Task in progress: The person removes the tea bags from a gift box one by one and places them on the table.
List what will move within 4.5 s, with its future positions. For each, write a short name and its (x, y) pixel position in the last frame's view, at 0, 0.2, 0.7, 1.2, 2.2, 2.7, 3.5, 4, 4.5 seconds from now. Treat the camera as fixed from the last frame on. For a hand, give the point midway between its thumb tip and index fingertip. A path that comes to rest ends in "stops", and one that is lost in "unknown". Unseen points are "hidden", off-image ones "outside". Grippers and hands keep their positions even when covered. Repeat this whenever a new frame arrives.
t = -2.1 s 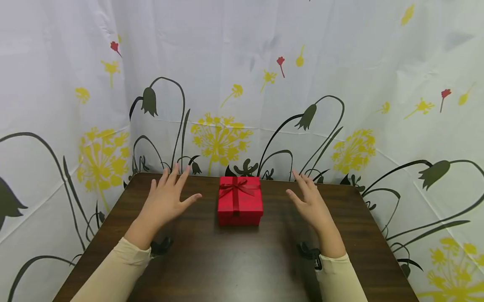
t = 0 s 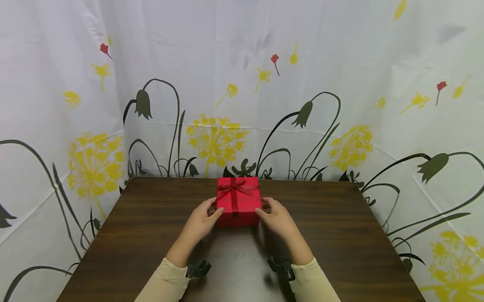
red gift box lid with ribbon bow: (239, 195) (240, 195) (240, 194) (240, 193) (240, 192) (241, 189) (238, 181) (227, 180) (213, 184)
left hand: (211, 202) (212, 203) (213, 202) (213, 201) (213, 200) (214, 198) (209, 193) (197, 193) (185, 195)
right hand: (249, 203) (248, 204) (249, 202) (250, 201) (250, 199) (250, 196) (248, 192) (239, 192) (228, 194)

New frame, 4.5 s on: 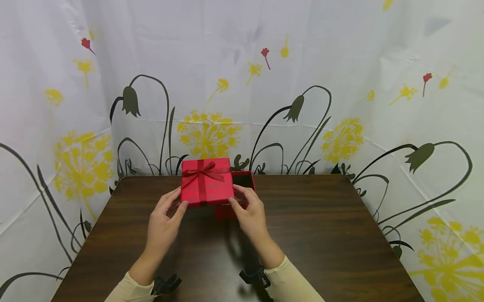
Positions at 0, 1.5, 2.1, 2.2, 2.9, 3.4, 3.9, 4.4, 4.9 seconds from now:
red gift box lid with ribbon bow: (206, 181) (179, 193) (180, 198) stops
left hand: (178, 194) (148, 202) (151, 204) (152, 205) (157, 211) stops
right hand: (222, 191) (182, 208) (183, 212) (183, 211) (184, 215) stops

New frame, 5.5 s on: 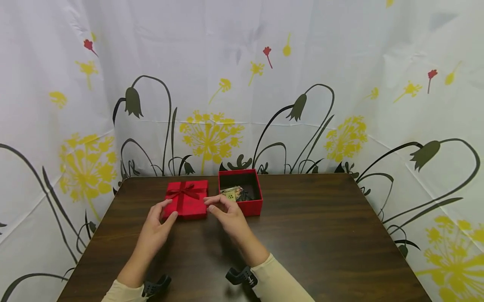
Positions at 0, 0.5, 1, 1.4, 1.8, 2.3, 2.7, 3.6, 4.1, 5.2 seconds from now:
cream and black tea bag packet: (234, 194) (234, 194) (234, 194) (234, 194) (234, 194) (234, 194) (234, 194) (233, 194) (234, 186) (239, 180)
left hand: (168, 206) (183, 192) (199, 183) (209, 181) (217, 181) (220, 185) stops
right hand: (199, 204) (226, 185) (237, 177) (237, 173) (235, 173) (232, 175) (227, 179) (223, 183) (227, 177) (231, 169)

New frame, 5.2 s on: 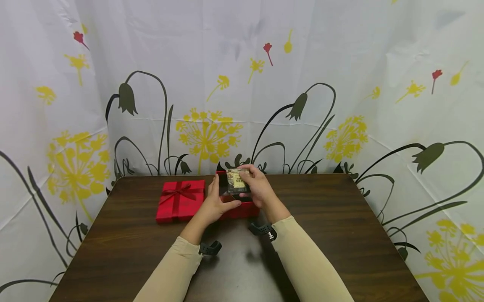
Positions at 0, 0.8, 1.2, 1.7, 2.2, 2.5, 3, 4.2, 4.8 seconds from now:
cream and black tea bag packet: (237, 181) (258, 169) (280, 173) (290, 176) (283, 187) (278, 193) (275, 193) (275, 187) (275, 187)
right hand: (229, 170) (249, 168) (271, 175) (284, 176) (275, 188) (270, 194) (266, 196) (263, 198) (262, 198)

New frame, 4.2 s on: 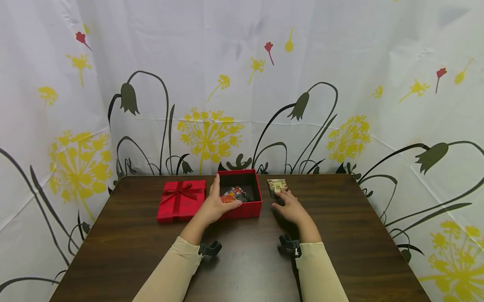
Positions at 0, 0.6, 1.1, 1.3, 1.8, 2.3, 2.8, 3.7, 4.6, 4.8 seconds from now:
right hand: (264, 198) (264, 198) (263, 198) (264, 196) (266, 187) (257, 183) (246, 181) (234, 182) (225, 188) (224, 189)

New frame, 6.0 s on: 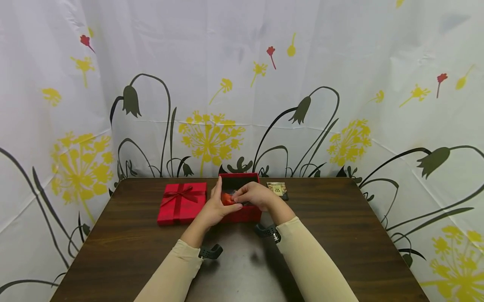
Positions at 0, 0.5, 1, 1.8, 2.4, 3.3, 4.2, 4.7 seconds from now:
orange-red tea bag packet: (228, 199) (232, 193) (236, 190) (247, 184) (281, 174) (310, 181) (303, 192) (303, 195)
right hand: (225, 199) (228, 196) (230, 187) (237, 183) (279, 178) (309, 177) (297, 192) (294, 198)

